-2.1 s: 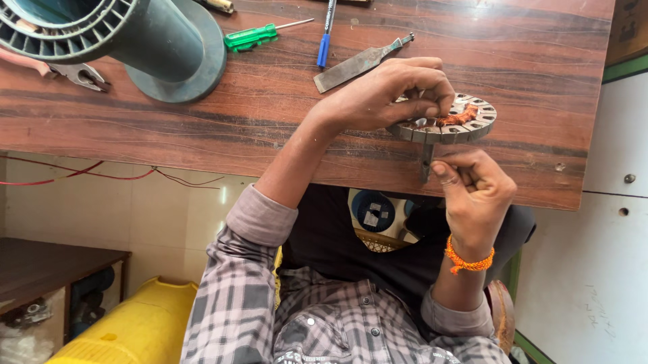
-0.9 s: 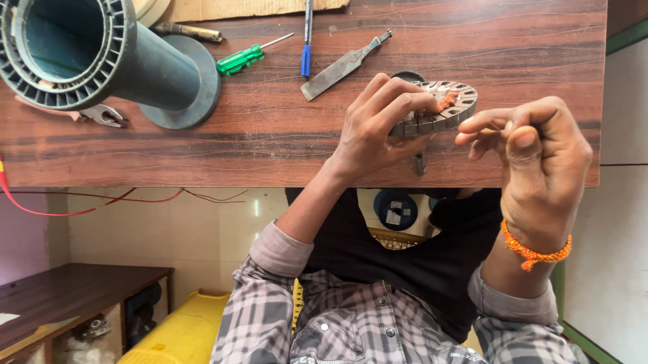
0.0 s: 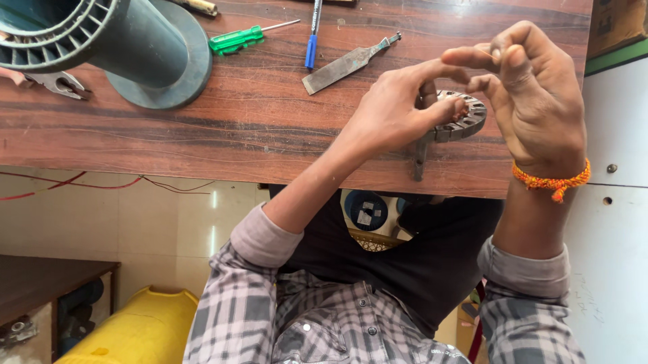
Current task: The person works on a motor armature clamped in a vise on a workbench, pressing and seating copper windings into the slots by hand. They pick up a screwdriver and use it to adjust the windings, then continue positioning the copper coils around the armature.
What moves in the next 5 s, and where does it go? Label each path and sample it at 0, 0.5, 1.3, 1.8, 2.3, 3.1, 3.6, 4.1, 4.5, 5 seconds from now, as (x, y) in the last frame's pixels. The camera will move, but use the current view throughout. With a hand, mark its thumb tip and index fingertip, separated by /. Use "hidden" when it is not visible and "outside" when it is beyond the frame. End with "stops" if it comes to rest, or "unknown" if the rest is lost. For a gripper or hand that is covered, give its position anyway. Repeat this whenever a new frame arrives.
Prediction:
slotted metal motor armature with shaft: (441, 117) (439, 119) (447, 125) (423, 123) (455, 122) (423, 108) (415, 110) (411, 103) (418, 101) (420, 99)
thin copper wire: (453, 140) (440, 142) (431, 147) (418, 157) hidden hidden hidden hidden hidden hidden
left hand: (457, 106)/(458, 75) (436, 114)/(442, 110) (434, 124)/(442, 117) (406, 115)/(411, 109) (431, 149)/(412, 98) (384, 93)/(386, 84) (342, 110)/(372, 104) (331, 110)/(371, 109) (341, 120)/(374, 115) (344, 126)/(373, 120)
right hand: (524, 50)/(502, 66) (458, 183)/(457, 189) (437, 168)/(430, 165) (429, 173)/(429, 168) (434, 166)/(430, 160) (414, 146)/(404, 144) (420, 148)/(416, 146) (424, 142)/(419, 140) (424, 148)/(422, 146) (426, 152)/(421, 152)

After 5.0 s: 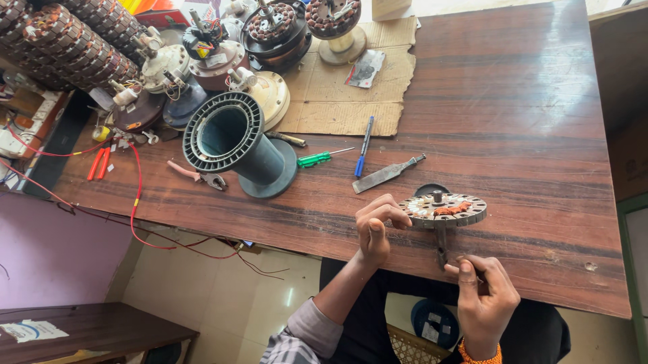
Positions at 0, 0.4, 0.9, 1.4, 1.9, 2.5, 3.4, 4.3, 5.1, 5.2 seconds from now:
slotted metal motor armature with shaft: (440, 209) (441, 210) (443, 210) (443, 211) (443, 213) (457, 220) (458, 218) (449, 216) (446, 213) (443, 212)
thin copper wire: hidden hidden hidden (451, 249) (453, 252) (470, 264) (481, 240) (467, 215) (461, 211) (446, 214)
left hand: (372, 224)/(407, 224) (374, 225)/(409, 225) (379, 227)/(411, 226) (378, 229)/(411, 228) (380, 231)/(413, 229) (455, 242)/(448, 211) (454, 240)/(460, 210) (444, 231)/(449, 206) (445, 204)/(454, 202) (440, 206)/(448, 204)
right hand: (464, 259)/(462, 258) (466, 259)/(463, 259) (465, 262)/(463, 262) (461, 264)/(460, 263) (464, 267)/(463, 269) (486, 276)/(480, 280) (488, 238)/(496, 240) (476, 215)/(481, 215) (467, 217)/(470, 214) (456, 232)/(457, 227)

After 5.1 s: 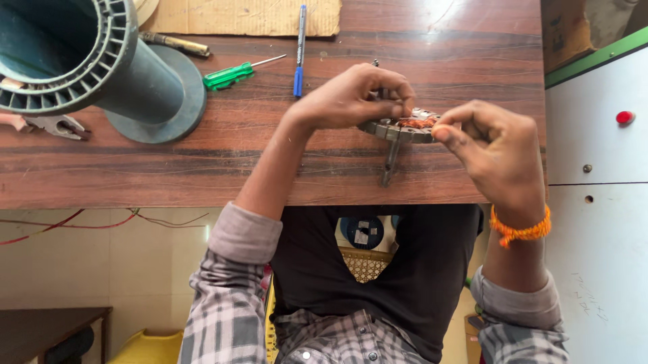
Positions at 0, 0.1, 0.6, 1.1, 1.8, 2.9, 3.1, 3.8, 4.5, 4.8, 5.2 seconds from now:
slotted metal motor armature with shaft: (403, 124) (400, 124) (408, 127) (412, 130) (412, 129) (404, 130) (408, 128) (419, 128) (409, 133) stops
thin copper wire: (423, 120) (408, 126) (402, 153) (442, 155) (437, 145) (413, 132) (407, 139) (442, 146) (423, 158) (422, 140) (430, 127)
left hand: (404, 114)/(411, 111) (398, 117)/(406, 113) (405, 121)/(412, 109) (407, 151)/(420, 120) (407, 150)/(419, 120) (408, 125)/(412, 119) (406, 125)/(413, 117) (424, 155)/(424, 117) (403, 149)/(416, 125) (406, 147)/(420, 123) (410, 144)/(423, 121)
right hand: (435, 125)/(437, 122) (425, 145)/(425, 139) (402, 177)/(400, 173) (456, 157)/(465, 158) (443, 138)/(454, 141) (420, 133)/(426, 126) (410, 148)/(417, 144) (438, 141)/(449, 149) (430, 157)/(436, 152) (426, 137)/(436, 134) (433, 123)/(440, 119)

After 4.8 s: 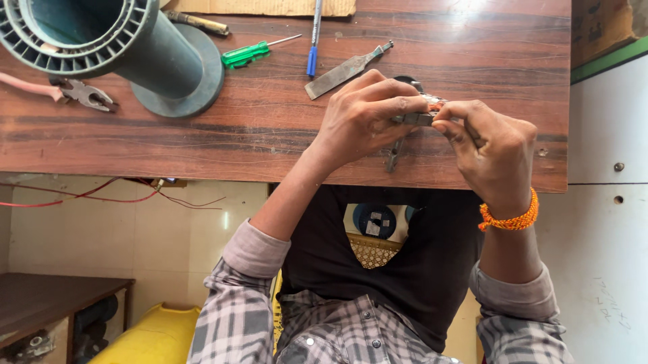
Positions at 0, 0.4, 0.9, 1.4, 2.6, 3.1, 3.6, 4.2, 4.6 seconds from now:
thin copper wire: (431, 118) (441, 106) (442, 82) (416, 113) (445, 133) (450, 120) (453, 94) (441, 104) (419, 125)
left hand: (416, 127)/(431, 101) (421, 125)/(434, 99) (436, 93)/(437, 86) (420, 103)/(429, 94) (434, 127)/(443, 99) (424, 128)/(430, 104) (428, 132)/(434, 101) (428, 103)/(434, 96) (421, 102)/(429, 97)
right hand: (435, 115)/(446, 112) (445, 102)/(452, 98) (449, 65)/(456, 65) (417, 127)/(421, 118) (454, 135)/(458, 135) (457, 120)/(462, 118) (473, 89)/(466, 86) (451, 105)/(454, 104) (423, 137)/(428, 140)

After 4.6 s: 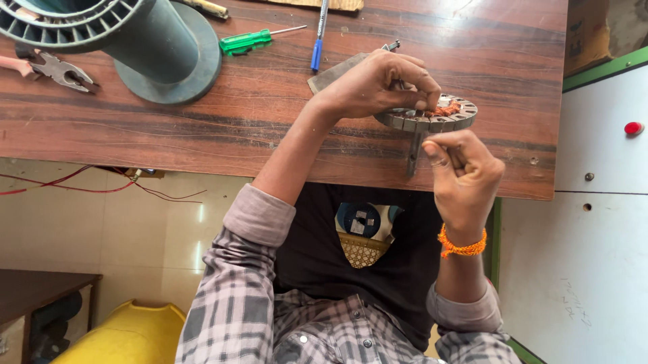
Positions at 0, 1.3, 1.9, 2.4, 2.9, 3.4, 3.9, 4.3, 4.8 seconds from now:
thin copper wire: (423, 129) (448, 128) (449, 112) (450, 90) (426, 120) (425, 122) (418, 133) (436, 133) (456, 149)
left hand: (426, 106)/(435, 101) (422, 137)/(441, 111) (429, 138)/(439, 110) (443, 100)/(445, 88) (427, 111)/(431, 101) (430, 110)/(430, 104) (428, 109)/(434, 105) (431, 118)/(439, 107) (436, 141)/(449, 113)
right hand: (426, 141)/(431, 145) (451, 131)/(456, 130) (452, 112)/(454, 110) (453, 68)/(465, 69) (427, 131)/(435, 124) (424, 132)/(435, 125) (419, 143)/(427, 143) (441, 139)/(449, 147) (462, 150)/(470, 147)

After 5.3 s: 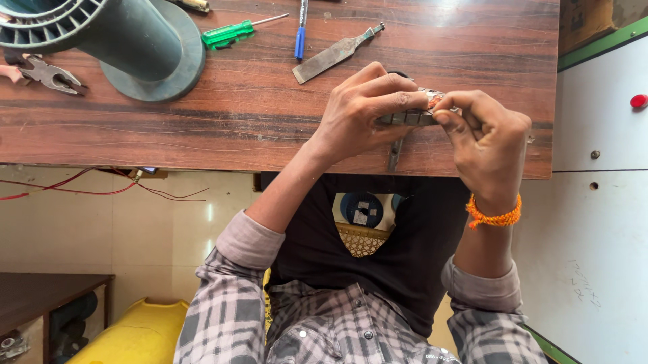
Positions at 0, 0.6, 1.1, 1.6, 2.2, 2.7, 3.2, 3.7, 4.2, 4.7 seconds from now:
thin copper wire: (431, 110) (437, 93) (431, 89) (416, 113) (429, 122) (454, 133) (440, 101) (438, 82) (418, 114) (413, 120)
left hand: (409, 125)/(428, 98) (418, 127)/(426, 94) (425, 89)/(427, 87) (419, 102)/(424, 91) (423, 98)/(427, 83) (418, 126)/(428, 96) (416, 129)/(427, 98) (436, 96)/(436, 87) (418, 101)/(424, 95) (416, 101)/(419, 96)
right hand: (436, 106)/(443, 103) (442, 81)/(446, 85) (438, 76)/(443, 72) (417, 123)/(426, 117) (434, 129)/(438, 134) (459, 129)/(469, 128) (441, 97)/(451, 95) (445, 65)/(459, 67) (420, 125)/(431, 119) (414, 130)/(424, 129)

